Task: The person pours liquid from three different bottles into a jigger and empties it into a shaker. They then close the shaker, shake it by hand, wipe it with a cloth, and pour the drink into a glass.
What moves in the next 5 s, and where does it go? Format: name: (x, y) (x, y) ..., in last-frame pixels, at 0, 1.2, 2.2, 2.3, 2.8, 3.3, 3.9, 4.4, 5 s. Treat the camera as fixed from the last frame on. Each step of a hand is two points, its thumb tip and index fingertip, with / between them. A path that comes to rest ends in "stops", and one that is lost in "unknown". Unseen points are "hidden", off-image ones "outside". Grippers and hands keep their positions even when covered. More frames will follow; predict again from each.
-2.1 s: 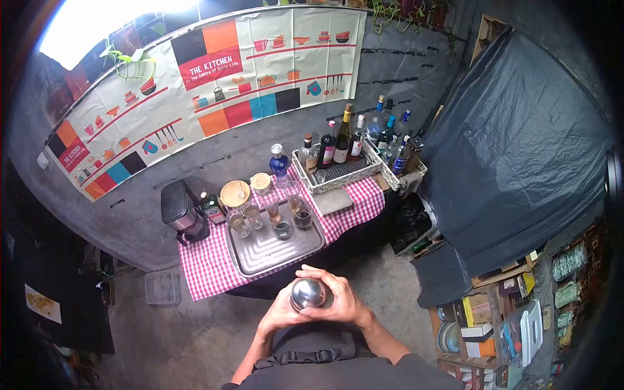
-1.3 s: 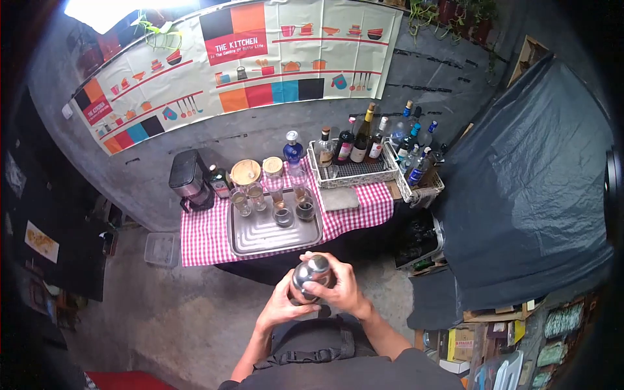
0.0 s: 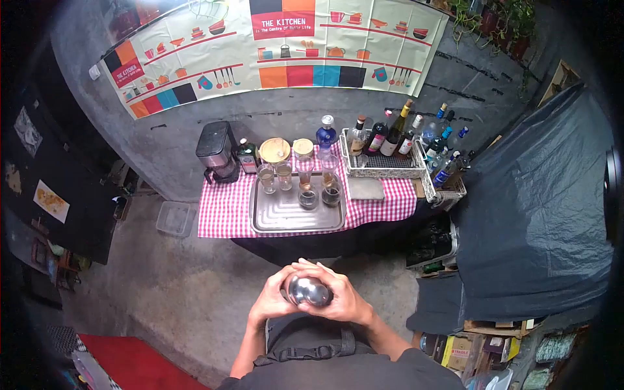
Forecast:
steel shaker cup: (292, 291) (244, 290) (277, 285) (281, 284) (287, 282) (297, 285) (281, 281) (297, 283) (279, 282)
domed steel shaker lid: (309, 292) (261, 293) (293, 282) (299, 284) (304, 261) (285, 273) (300, 264) (290, 269) (295, 269)
left hand: (310, 306)/(308, 271) (263, 312)/(267, 278) (302, 302)/(303, 266) (301, 300)/(302, 269) (303, 301)/(300, 263) (296, 300)/(297, 266) (297, 297)/(294, 261) (297, 303)/(297, 259) (300, 302)/(297, 262)
right hand: (302, 302)/(299, 272) (250, 311)/(254, 273) (288, 301)/(288, 262) (295, 304)/(296, 266) (295, 282)/(302, 249) (278, 291)/(281, 254) (288, 282)/(297, 247) (278, 288)/(285, 251) (286, 289)/(292, 251)

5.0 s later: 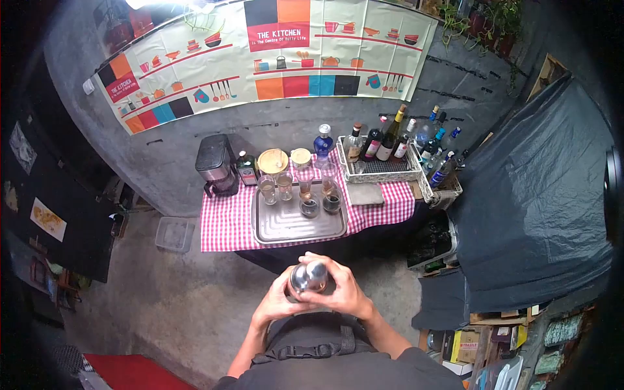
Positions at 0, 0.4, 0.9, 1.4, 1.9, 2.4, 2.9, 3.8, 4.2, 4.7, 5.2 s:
steel shaker cup: (294, 291) (298, 291) (280, 288) (266, 286) (262, 290) (269, 273) (272, 265) (224, 248) (219, 244) (236, 248) (256, 249)
domed steel shaker lid: (309, 277) (311, 271) (295, 289) (285, 287) (276, 276) (283, 278) (291, 265) (232, 259) (229, 255) (251, 243) (276, 249)
left hand: (315, 308)/(309, 269) (317, 307)/(311, 269) (300, 304)/(300, 268) (283, 306)/(283, 270) (275, 310)/(281, 275) (283, 292)/(292, 261) (282, 287)/(291, 254) (229, 275)/(251, 249) (226, 270)/(243, 244) (245, 270)/(262, 240) (277, 269)/(290, 238)
right hand: (303, 296)/(306, 259) (301, 292)/(305, 256) (290, 307)/(287, 272) (276, 302)/(280, 269) (260, 288)/(274, 259) (272, 292)/(278, 258) (278, 275)/(290, 246) (219, 264)/(230, 240) (214, 262)/(227, 237) (234, 246)/(250, 224) (265, 258)/(274, 230)

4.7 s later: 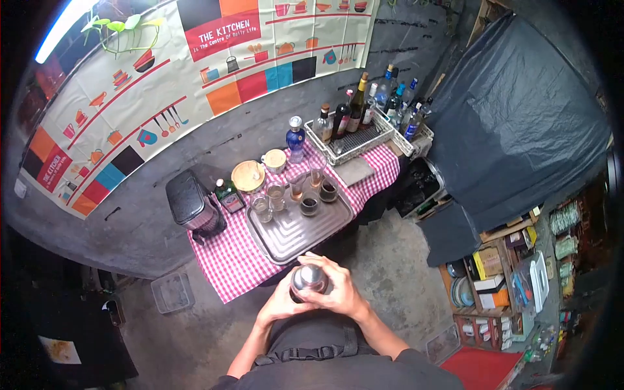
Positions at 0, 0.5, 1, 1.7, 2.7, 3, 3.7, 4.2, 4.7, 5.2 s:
steel shaker cup: (298, 292) (320, 282) (341, 271) (326, 279) (319, 280) (321, 280) (325, 281) stops
domed steel shaker lid: (310, 279) (342, 271) (358, 259) (345, 268) (339, 277) (340, 281) (342, 280) (344, 268) (337, 277) (343, 279)
left hand: (317, 307)/(312, 268) (348, 288)/(339, 252) (363, 282)/(346, 248) (348, 292)/(335, 256) (339, 298)/(330, 259) (345, 300)/(340, 262) stops
right hand: (301, 293)/(304, 262) (343, 287)/(337, 255) (360, 273)/(354, 242) (345, 283)/(339, 252) (341, 296)/(337, 260) (340, 297)/(335, 261) (343, 297)/(337, 262) (342, 285)/(339, 251) (335, 296)/(331, 260) (344, 298)/(340, 261)

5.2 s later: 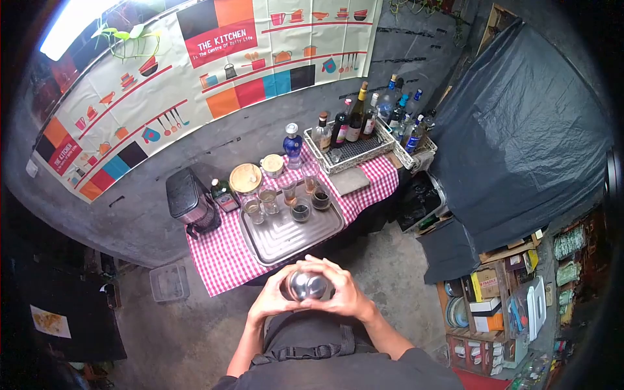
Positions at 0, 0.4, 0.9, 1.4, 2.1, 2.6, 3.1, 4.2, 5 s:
steel shaker cup: (289, 288) (292, 290) (313, 289) (300, 289) (345, 280) (373, 249) (387, 209) (372, 194) (368, 182)
domed steel shaker lid: (307, 286) (311, 280) (302, 279) (323, 286) (380, 261) (408, 228) (421, 179) (394, 175) (372, 153)
left hand: (309, 304)/(305, 268) (311, 307)/(306, 270) (313, 307)/(308, 272) (319, 305)/(318, 271) (364, 292)/(356, 259) (389, 260)/(380, 236) (399, 227)/(397, 208) (379, 207)/(374, 184) (381, 189)/(362, 173)
right hand: (303, 304)/(304, 268) (303, 295)/(305, 262) (293, 298)/(296, 261) (313, 306)/(311, 272) (359, 287)/(354, 255) (373, 256)/(380, 227) (390, 215)/(397, 193) (397, 183)/(388, 188) (376, 166)/(375, 174)

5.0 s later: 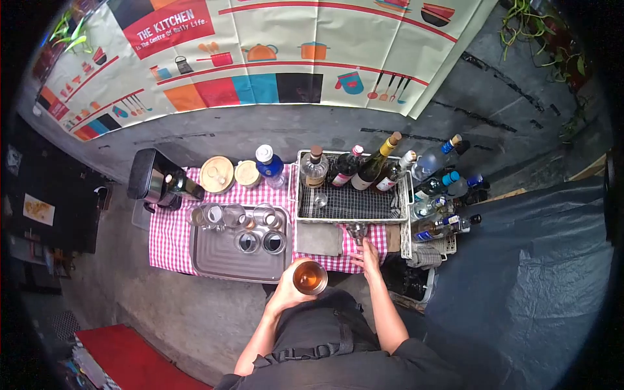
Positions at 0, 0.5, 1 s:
steel shaker cup: (310, 278) (304, 282) (296, 284)
left hand: (319, 296)/(312, 263) (314, 301)/(307, 267) (306, 302)/(299, 269)
right hand: (364, 238)/(363, 240) (358, 242)/(357, 241) (343, 254)/(346, 247)

